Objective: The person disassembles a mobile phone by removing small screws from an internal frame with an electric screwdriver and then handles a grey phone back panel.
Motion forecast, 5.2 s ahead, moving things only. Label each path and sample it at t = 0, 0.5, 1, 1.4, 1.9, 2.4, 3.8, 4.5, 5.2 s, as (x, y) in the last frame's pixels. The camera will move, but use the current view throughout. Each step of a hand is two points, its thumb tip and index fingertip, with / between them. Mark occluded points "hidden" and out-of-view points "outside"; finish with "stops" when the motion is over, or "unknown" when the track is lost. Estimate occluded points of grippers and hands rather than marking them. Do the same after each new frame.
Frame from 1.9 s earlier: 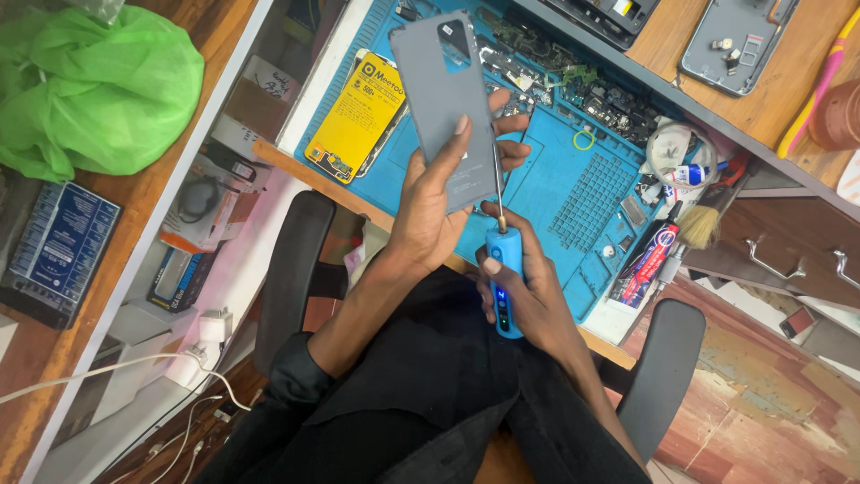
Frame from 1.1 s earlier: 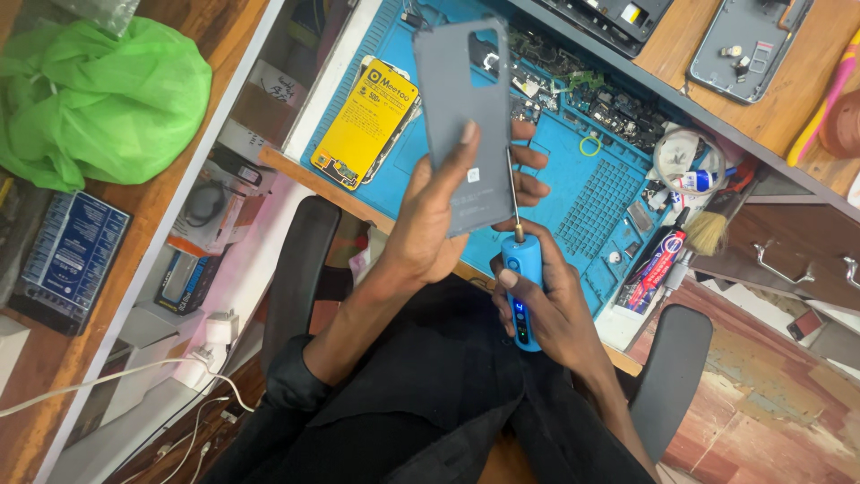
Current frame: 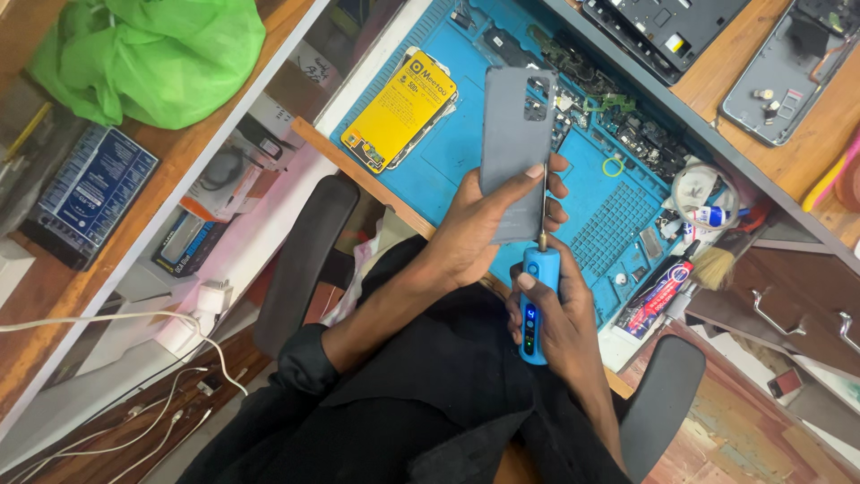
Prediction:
grey and blue phone back panel: (516, 155) (515, 152) (521, 108) (534, 86) (538, 111) (496, 64) (494, 78) (483, 69) (479, 101)
blue electric screwdriver: (539, 293) (540, 294) (543, 289) (558, 286) (566, 279) (525, 305) (525, 299) (531, 286) (524, 303)
left hand: (536, 171)/(559, 168) (540, 166)/(563, 159) (454, 85)/(574, 121) (496, 87)/(594, 111) (564, 143)/(588, 145) (441, 58)/(556, 97) (445, 66)/(548, 107) (436, 54)/(535, 100) (433, 83)/(525, 124)
right hand: (522, 275)/(525, 243) (525, 277)/(533, 234) (520, 277)/(524, 229) (534, 279)/(537, 229) (545, 267)/(548, 226) (500, 309)/(491, 257) (499, 307)/(496, 252) (503, 284)/(500, 233) (501, 306)/(496, 255)

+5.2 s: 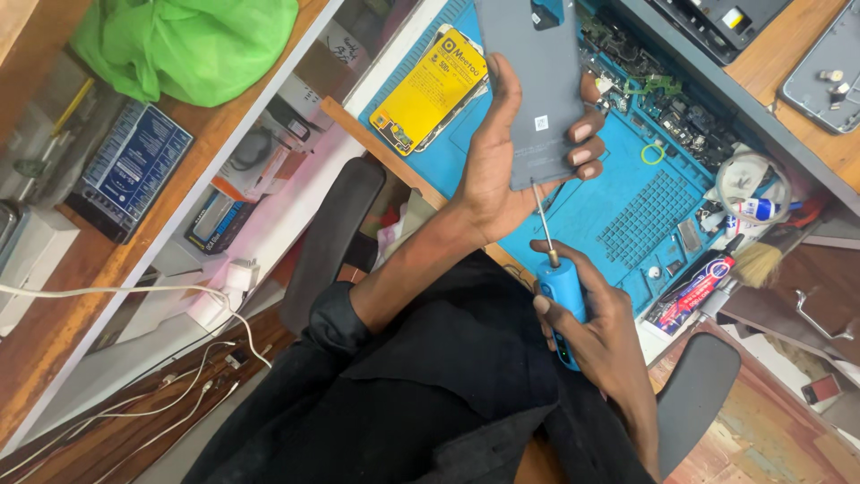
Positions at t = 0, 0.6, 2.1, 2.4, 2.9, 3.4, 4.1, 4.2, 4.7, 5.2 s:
grey and blue phone back panel: (535, 81) (629, 163) (588, 219) (586, 233) (586, 235) (579, 230) (554, 246) (552, 243) (552, 248) (544, 240)
blue electric screwdriver: (563, 298) (648, 272) (624, 281) (628, 275) (623, 277) (649, 284) (660, 284) (658, 284) (638, 280) (640, 292)
left hand: (485, 60)/(585, 108) (620, 205)/(653, 98) (632, 180)/(670, 151) (634, 183)/(675, 170) (632, 171)/(675, 168) (593, 135)/(653, 112) (609, 138)/(673, 194) (608, 138)/(664, 201) (604, 135)/(656, 221) (582, 114)/(616, 193)
right hand: (539, 300)/(535, 247) (616, 263)/(642, 210) (601, 269)/(621, 222) (605, 270)/(625, 221) (601, 269)/(633, 217) (616, 274)/(654, 219) (629, 302)/(659, 233) (629, 304)/(656, 237) (616, 300)/(637, 238) (614, 310)/(621, 242)

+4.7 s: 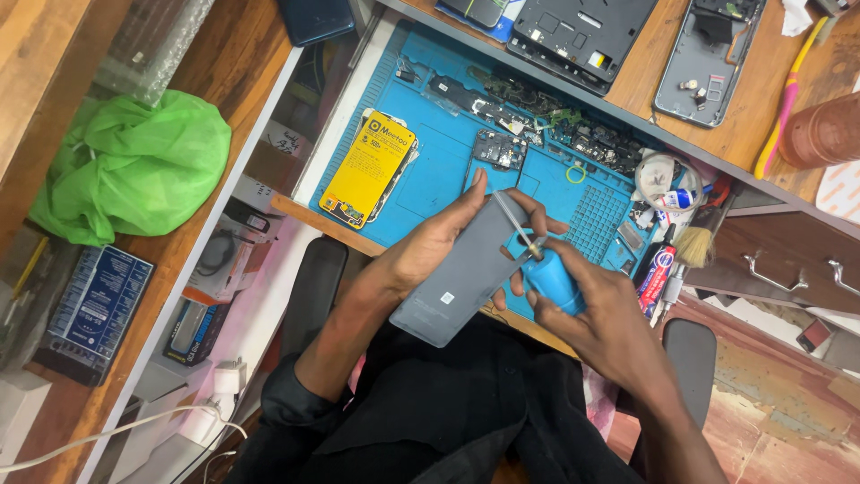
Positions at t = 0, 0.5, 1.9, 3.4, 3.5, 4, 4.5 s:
grey and blue phone back panel: (461, 269) (459, 264) (433, 251) (453, 177) (455, 175) (463, 183) (470, 193)
blue electric screwdriver: (551, 278) (552, 288) (529, 289) (531, 280) (517, 291) (517, 290) (521, 280)
left hand: (469, 168)/(538, 225) (458, 155)/(504, 210) (476, 157)/(502, 219) (450, 169)/(469, 133) (452, 170)/(469, 132) (460, 176)/(475, 141) (470, 186)/(487, 152)
right hand: (537, 300)/(541, 243) (536, 310)/(524, 250) (515, 311)/(512, 260) (502, 280)/(507, 235) (495, 293)/(495, 247) (497, 284)/(496, 245) (500, 276)/(502, 231)

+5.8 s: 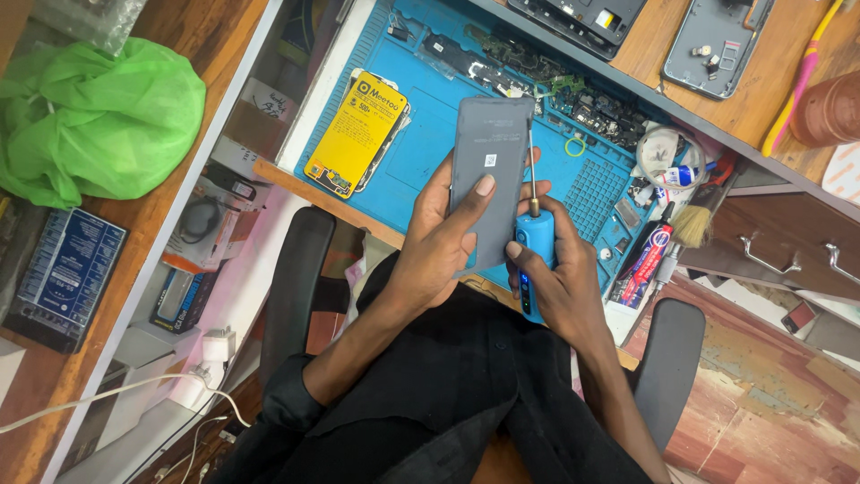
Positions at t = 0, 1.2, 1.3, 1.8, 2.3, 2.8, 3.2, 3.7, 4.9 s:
grey and blue phone back panel: (489, 184) (469, 198) (468, 198) (476, 201) (476, 202) (472, 205) (468, 205) (464, 199) (455, 212)
blue electric screwdriver: (533, 250) (553, 257) (556, 257) (572, 263) (578, 253) (572, 273) (566, 263) (563, 265) (531, 269)
left hand: (488, 179)/(505, 133) (460, 170)/(515, 153) (460, 169)/(514, 151) (468, 175)/(520, 152) (469, 177)/(521, 153) (472, 198)/(500, 130) (472, 197)/(512, 142) (472, 191)/(507, 141) (466, 138)/(519, 167)
right hand: (513, 244)/(520, 205) (528, 273)/(531, 216) (529, 273)/(532, 216) (548, 282)/(547, 221) (555, 271)/(553, 212) (556, 291)/(546, 231) (546, 281)/(545, 221) (542, 282)/(543, 226) (510, 287)/(511, 233)

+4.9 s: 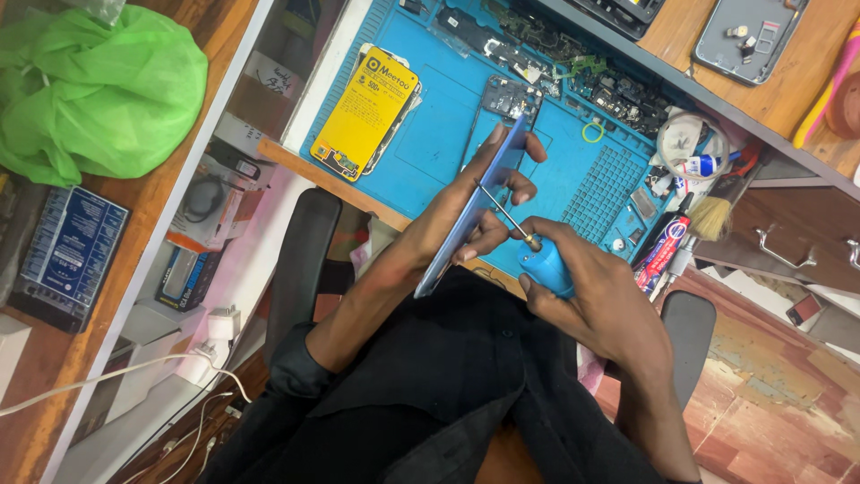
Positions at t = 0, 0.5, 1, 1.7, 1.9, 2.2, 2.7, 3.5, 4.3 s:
grey and blue phone back panel: (473, 206) (475, 222) (460, 214) (452, 223) (454, 221) (458, 215) (456, 216) (464, 221) (472, 225)
blue electric screwdriver: (548, 266) (585, 263) (595, 240) (566, 247) (569, 251) (561, 255) (564, 255) (568, 260) (601, 263)
left hand: (489, 128)/(542, 160) (512, 142)/(523, 166) (501, 145)/(542, 179) (492, 163)/(549, 215) (490, 159)/(549, 217) (497, 149)/(558, 200) (493, 150)/(557, 204) (509, 152)/(561, 216) (521, 165)/(514, 141)
right hand: (525, 284)/(529, 228) (562, 281)/(564, 222) (566, 256)/(580, 198) (544, 265)/(556, 209) (544, 273)/(557, 222) (536, 276)/(551, 216) (542, 275)/(555, 214) (543, 280)/(558, 224) (572, 278)/(590, 219)

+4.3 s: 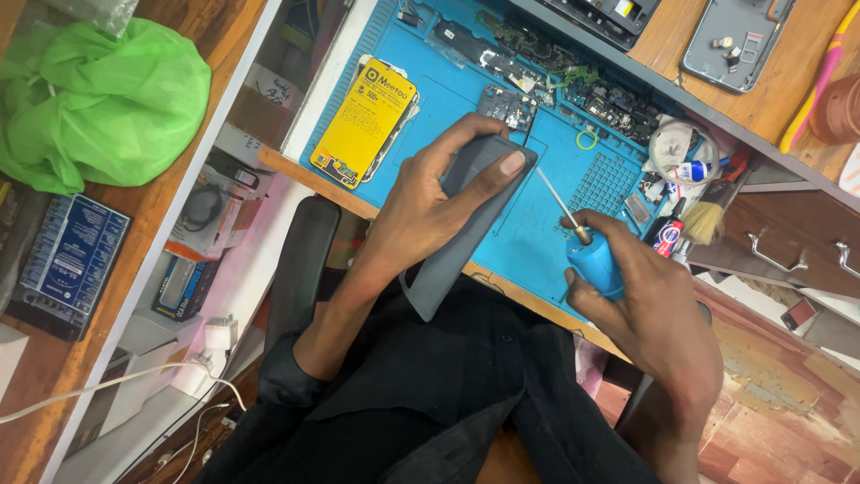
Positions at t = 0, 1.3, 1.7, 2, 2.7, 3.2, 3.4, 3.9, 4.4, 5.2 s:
grey and blue phone back panel: (468, 225) (484, 220) (485, 221) (487, 228) (484, 237) (490, 231) stops
blue electric screwdriver: (595, 262) (549, 256) (538, 256) (540, 253) (544, 257) (541, 251) (538, 251) (551, 255) stops
left hand: (515, 164)/(508, 142) (521, 172)/(538, 144) (521, 172)/(537, 148) (522, 181)/(542, 165) (530, 189)/(550, 184) (532, 179)/(550, 174) (528, 174)/(549, 171) (524, 168)/(553, 165) (525, 170)/(549, 155) (522, 171)/(539, 146)
right hand: (566, 277)/(584, 219) (523, 270)/(538, 218) (514, 269)/(527, 219) (518, 264)/(534, 216) (521, 275)/(538, 219) (519, 269)/(534, 214) (517, 267)/(533, 214) (527, 268)/(542, 216) (531, 270)/(541, 221) (527, 268)/(531, 222)

